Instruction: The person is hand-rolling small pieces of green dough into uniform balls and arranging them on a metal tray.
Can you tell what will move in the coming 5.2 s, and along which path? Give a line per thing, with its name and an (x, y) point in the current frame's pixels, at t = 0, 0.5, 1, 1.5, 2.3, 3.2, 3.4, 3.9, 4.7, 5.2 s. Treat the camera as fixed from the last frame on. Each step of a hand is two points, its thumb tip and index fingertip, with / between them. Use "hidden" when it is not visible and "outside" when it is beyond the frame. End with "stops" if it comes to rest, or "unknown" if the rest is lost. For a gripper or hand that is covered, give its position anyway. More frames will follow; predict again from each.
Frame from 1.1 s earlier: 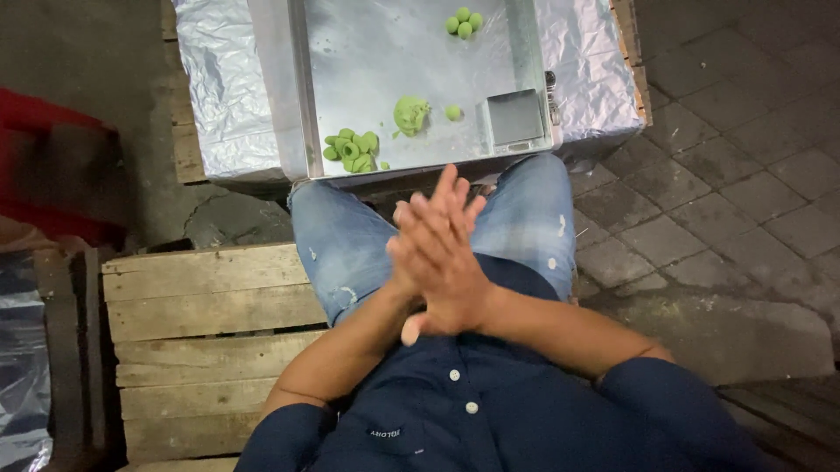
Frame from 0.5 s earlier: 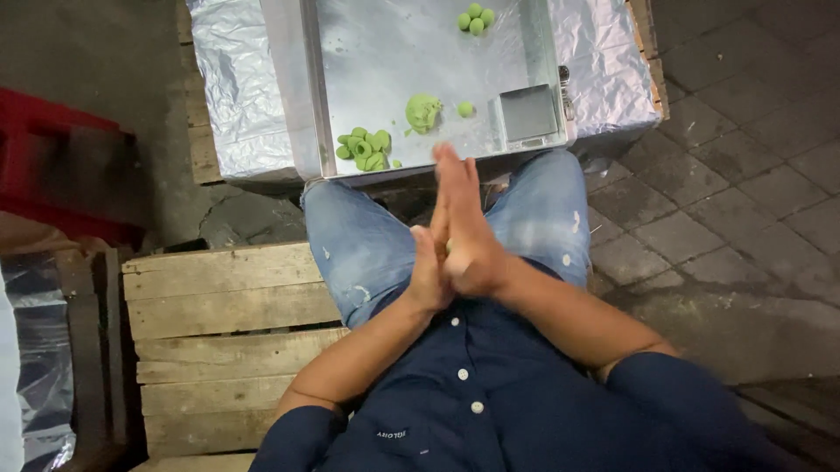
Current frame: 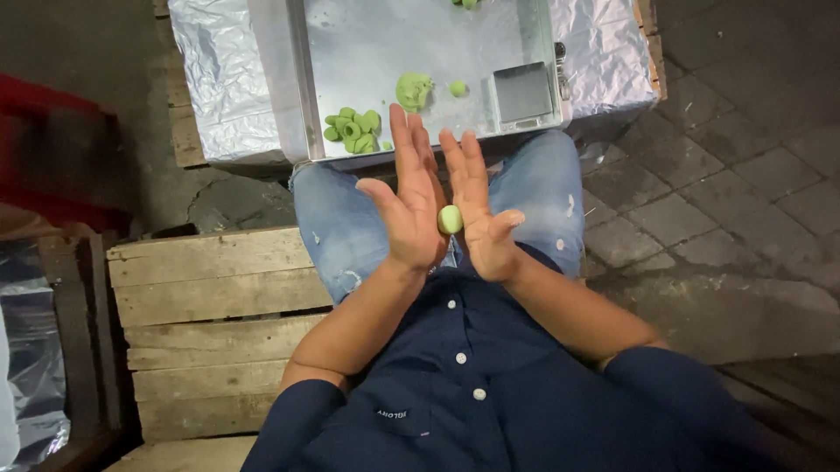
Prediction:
small green dough ball: (450, 219) (442, 226) (434, 232) (426, 239) (441, 225) (429, 243) (427, 247) hidden hidden hidden
left hand: (355, 189)/(395, 106) (382, 203)/(431, 142) (382, 204)/(413, 149) (364, 209)/(386, 144) (428, 236)/(401, 148) (483, 288)/(452, 205) (449, 264)/(413, 180) (501, 282)/(478, 197) (442, 246)/(396, 168) (484, 265)/(449, 185)
right hand: (531, 229)/(466, 133) (445, 207)/(435, 106) (431, 235)/(428, 134) (431, 274)/(418, 168) (464, 200)/(430, 144) (468, 164)/(410, 142) (435, 208)/(383, 199) (469, 175)/(414, 150) (434, 217)/(389, 195) (459, 188)/(406, 186)

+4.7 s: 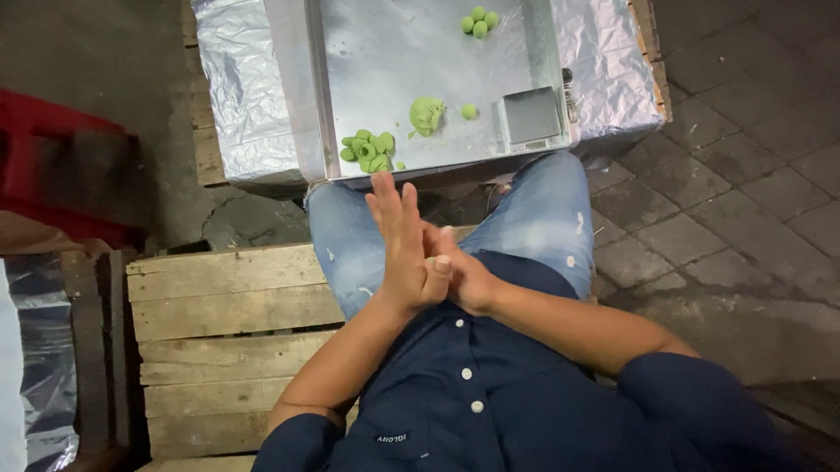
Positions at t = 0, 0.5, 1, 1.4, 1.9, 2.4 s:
left hand: (455, 263)/(412, 188) (496, 282)/(463, 204) (500, 306)/(467, 228) (471, 279)/(436, 203) (471, 258)/(435, 179) (473, 286)/(446, 202)
right hand: (447, 234)/(403, 213) (471, 207)/(419, 205) (481, 199)/(419, 174) (497, 228)/(431, 196) (485, 224)/(433, 202) (459, 229)/(411, 187)

